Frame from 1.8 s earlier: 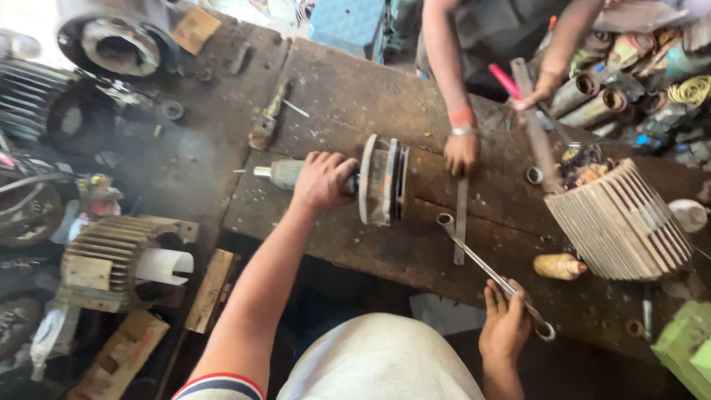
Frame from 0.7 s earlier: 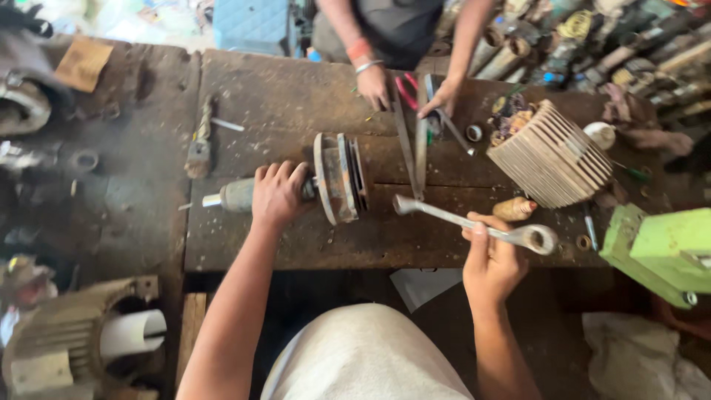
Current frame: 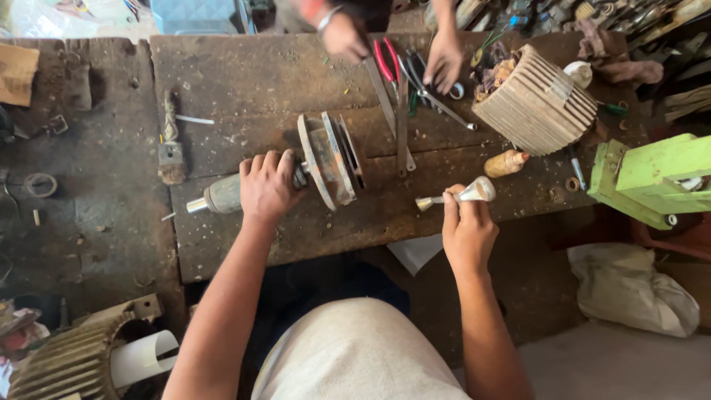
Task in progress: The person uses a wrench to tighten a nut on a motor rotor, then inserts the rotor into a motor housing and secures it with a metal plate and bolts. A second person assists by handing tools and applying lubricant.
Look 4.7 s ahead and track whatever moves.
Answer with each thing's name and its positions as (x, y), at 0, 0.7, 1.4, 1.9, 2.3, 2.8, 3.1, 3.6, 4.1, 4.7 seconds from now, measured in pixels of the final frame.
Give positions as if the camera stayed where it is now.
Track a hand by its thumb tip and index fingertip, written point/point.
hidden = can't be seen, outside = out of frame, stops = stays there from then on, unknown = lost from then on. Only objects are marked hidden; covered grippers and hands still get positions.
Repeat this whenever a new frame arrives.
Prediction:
silver offset ring wrench: (453, 198) (454, 197) (453, 193) (452, 196) (450, 178) (393, 87) (374, 108) (353, 78) (360, 90) (363, 89)
left hand: (304, 191)/(290, 153) (299, 192)/(284, 153) (300, 189)/(279, 152) (298, 193)/(284, 153) (301, 194)/(287, 154) (307, 191)/(287, 159) (295, 166)/(284, 160) (295, 170)/(277, 174) (299, 177)/(280, 167) (301, 176)/(282, 175)
right hand: (447, 194)/(452, 191) (450, 190)/(455, 192) (445, 187)/(450, 184) (438, 191)/(441, 193) (440, 171)/(435, 181) (391, 72)/(382, 90) (357, 117)/(359, 129) (346, 70)/(337, 90) (373, 80)/(350, 93) (374, 83)/(356, 102)

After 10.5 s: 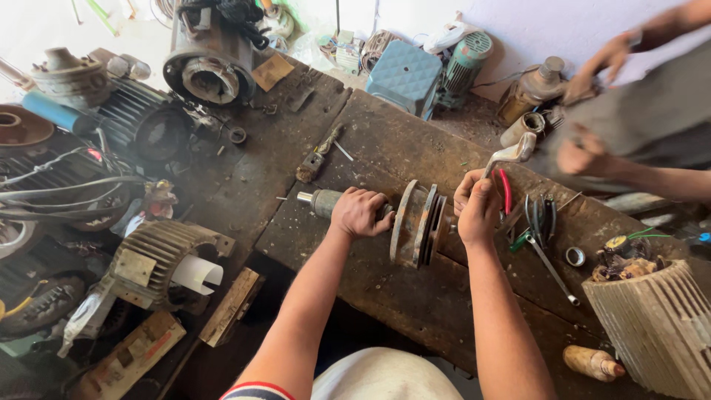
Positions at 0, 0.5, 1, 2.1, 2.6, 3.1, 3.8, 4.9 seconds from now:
silver offset ring wrench: (480, 184) (484, 186) (488, 177) (484, 224) (485, 164) (471, 162) (473, 143) (477, 134)
left hand: (392, 215)/(381, 206) (394, 215)/(384, 204) (394, 216)/(382, 206) (386, 241)/(392, 203) (384, 237)/(389, 207) (377, 240)/(384, 212) stops
right hand: (488, 182)/(465, 188) (492, 180)/(471, 198) (497, 178)/(475, 192) (488, 232)/(476, 232) (490, 162)/(473, 183) (488, 108)/(524, 76) (490, 81)/(497, 88) (487, 87)/(496, 75)

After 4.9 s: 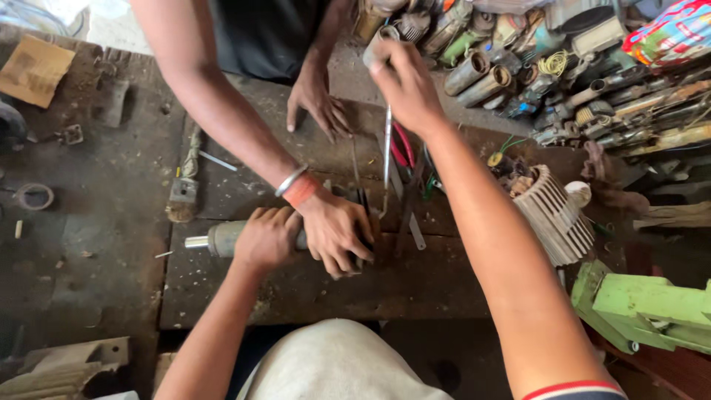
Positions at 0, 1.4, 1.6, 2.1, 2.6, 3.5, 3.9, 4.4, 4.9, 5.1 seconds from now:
motor rotor with shaft and impeller: (293, 237) (258, 251) (285, 232) (296, 274) (281, 217) (281, 214) (280, 221) stops
silver offset ring wrench: (389, 131) (384, 160) (384, 160) (384, 160) (387, 151) (377, 132) (379, 136) (379, 133) (375, 131) (375, 129)
left hand: (301, 255)/(296, 218) (274, 253)/(271, 221) (280, 241)/(274, 214) (385, 239)/(361, 214) (267, 240)/(265, 200) (267, 240)/(265, 198) (268, 244)/(265, 197) (265, 245)/(263, 200) (263, 248)/(259, 201) (262, 249)/(258, 203)
right hand: (376, 64)/(381, 44) (563, 252)/(564, 248) (592, 248)/(590, 246) (461, 142)/(459, 137) (355, 132)/(354, 116) (373, 95)/(416, 75) (371, 122)/(373, 115) (370, 120)/(370, 120) stops

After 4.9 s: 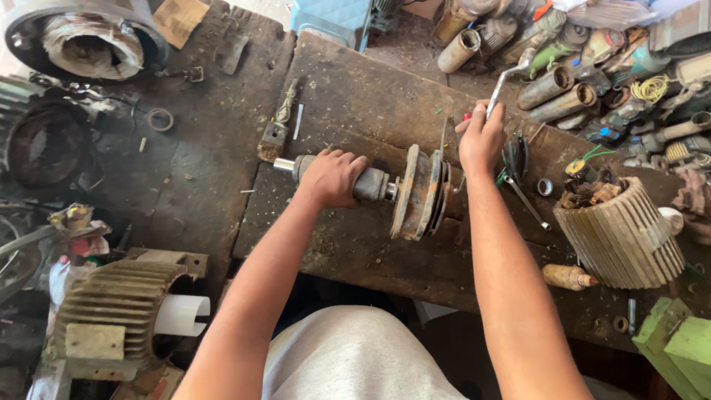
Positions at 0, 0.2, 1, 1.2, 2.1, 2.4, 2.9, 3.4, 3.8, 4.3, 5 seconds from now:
silver offset ring wrench: (488, 116) (487, 114) (488, 114) (487, 115) (485, 125) (485, 125) (488, 123) (480, 128) (479, 129) (479, 125) (473, 127)
dark-handled hammer: hidden hidden hidden hidden (638, 105) outside (684, 187) outside (704, 188) outside (660, 171)
left hand: (357, 205)/(363, 162) (356, 206)/(362, 163) (358, 202)/(363, 161) (357, 199)/(364, 161) (357, 204)/(367, 160) (369, 183)/(377, 150) (474, 160)/(464, 153) (468, 160)/(457, 151) (475, 159)/(460, 149) (471, 161)/(456, 148) (466, 163)/(453, 149)
right hand: (481, 105)/(479, 106) (480, 105)/(477, 106) (481, 105)/(477, 106) (481, 105)/(478, 106) (565, 96)/(567, 89) (594, 167)/(614, 161) (568, 155)/(574, 120) (572, 151)/(575, 116) (560, 149)/(560, 123) (581, 147)/(592, 118) (555, 146)/(550, 115)

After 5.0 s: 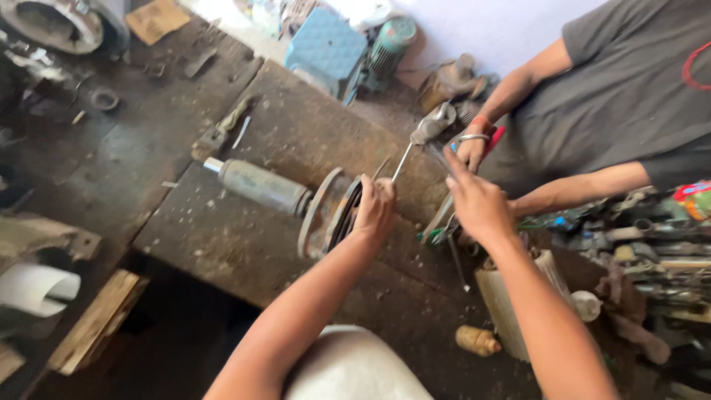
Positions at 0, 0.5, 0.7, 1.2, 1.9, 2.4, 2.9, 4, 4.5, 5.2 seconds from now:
motor rotor with shaft and impeller: (295, 200) (296, 199) (292, 196) (300, 200) (294, 198) (292, 203) (283, 205) (258, 217) (250, 214) (356, 271)
silver offset ring wrench: (401, 164) (403, 166) (400, 161) (411, 176) (404, 175) (412, 200) (431, 234) (434, 259) stops
dark-handled hammer: (447, 164) (442, 168) (466, 151) (421, 194) (423, 271) stops
left hand: (390, 197)/(380, 181) (387, 195)/(379, 180) (385, 197)/(377, 182) (388, 204)/(381, 188) (276, 193)/(286, 164) (281, 197)/(293, 174) (278, 200)/(288, 178) (224, 215)/(262, 198) (247, 207)/(262, 190) (345, 262)/(368, 252)
right hand: (451, 184)/(449, 154) (440, 179)/(445, 148) (471, 173)/(476, 140) (427, 209)/(426, 183) (428, 237)/(448, 220) (429, 178)/(425, 155) (428, 232)/(436, 214) (326, 273)/(342, 259) (229, 275)/(263, 232) (364, 335)/(402, 320)

